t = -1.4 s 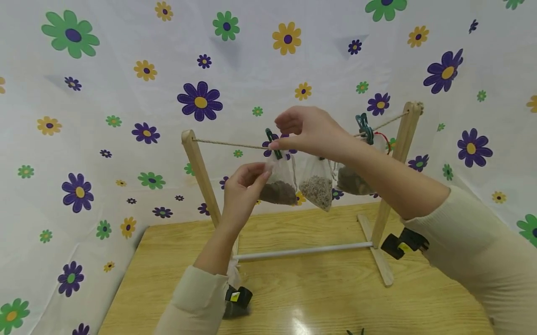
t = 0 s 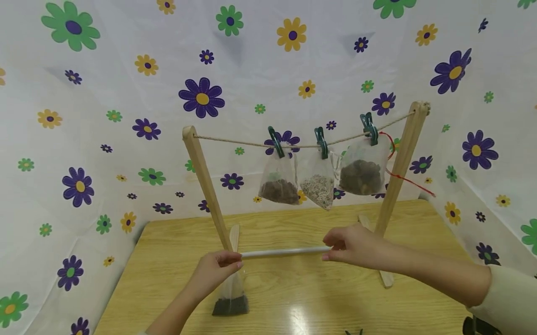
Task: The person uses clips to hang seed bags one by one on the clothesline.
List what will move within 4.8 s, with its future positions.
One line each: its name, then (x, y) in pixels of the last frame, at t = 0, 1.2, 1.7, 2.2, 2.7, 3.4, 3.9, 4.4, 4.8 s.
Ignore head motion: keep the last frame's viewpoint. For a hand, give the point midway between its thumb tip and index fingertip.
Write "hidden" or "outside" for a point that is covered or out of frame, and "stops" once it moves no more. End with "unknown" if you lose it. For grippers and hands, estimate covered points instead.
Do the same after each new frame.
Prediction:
mesh bag of dark green-black seeds: (231, 295) (231, 294) (233, 294) (232, 294) (233, 295) (238, 296) (238, 285) (240, 266) (243, 246)
dark green clip: (354, 333) (354, 333) (348, 324) (342, 316) (336, 308) (326, 287) (320, 266) (308, 248) (295, 231)
left hand: (237, 253) (221, 270) (220, 278) (222, 278) (232, 273) (235, 278) (238, 269) (235, 250) (237, 229)
right hand: (310, 245) (342, 313) unknown

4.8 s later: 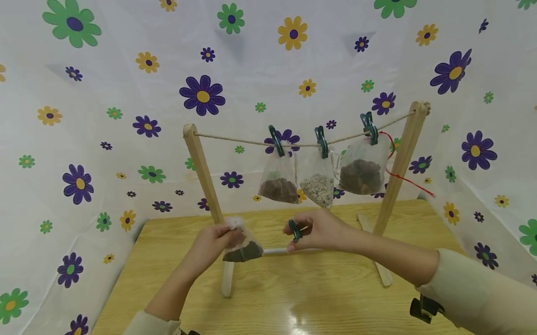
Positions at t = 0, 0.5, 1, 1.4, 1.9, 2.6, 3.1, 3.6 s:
mesh bag of dark green-black seeds: (243, 244) (245, 214) (248, 190) (247, 181) (247, 176) (246, 176) (247, 178) (242, 181)
dark green clip: (294, 230) (267, 196) (250, 133) (246, 126) (242, 130) (236, 132) (239, 135) (238, 138)
left hand: (237, 228) (233, 198) (235, 173) (231, 160) (229, 152) (226, 152) (226, 154) (219, 163)
right hand: (277, 238) (251, 206) (231, 147) (226, 123) (220, 125) (217, 134) (221, 128) (250, 136)

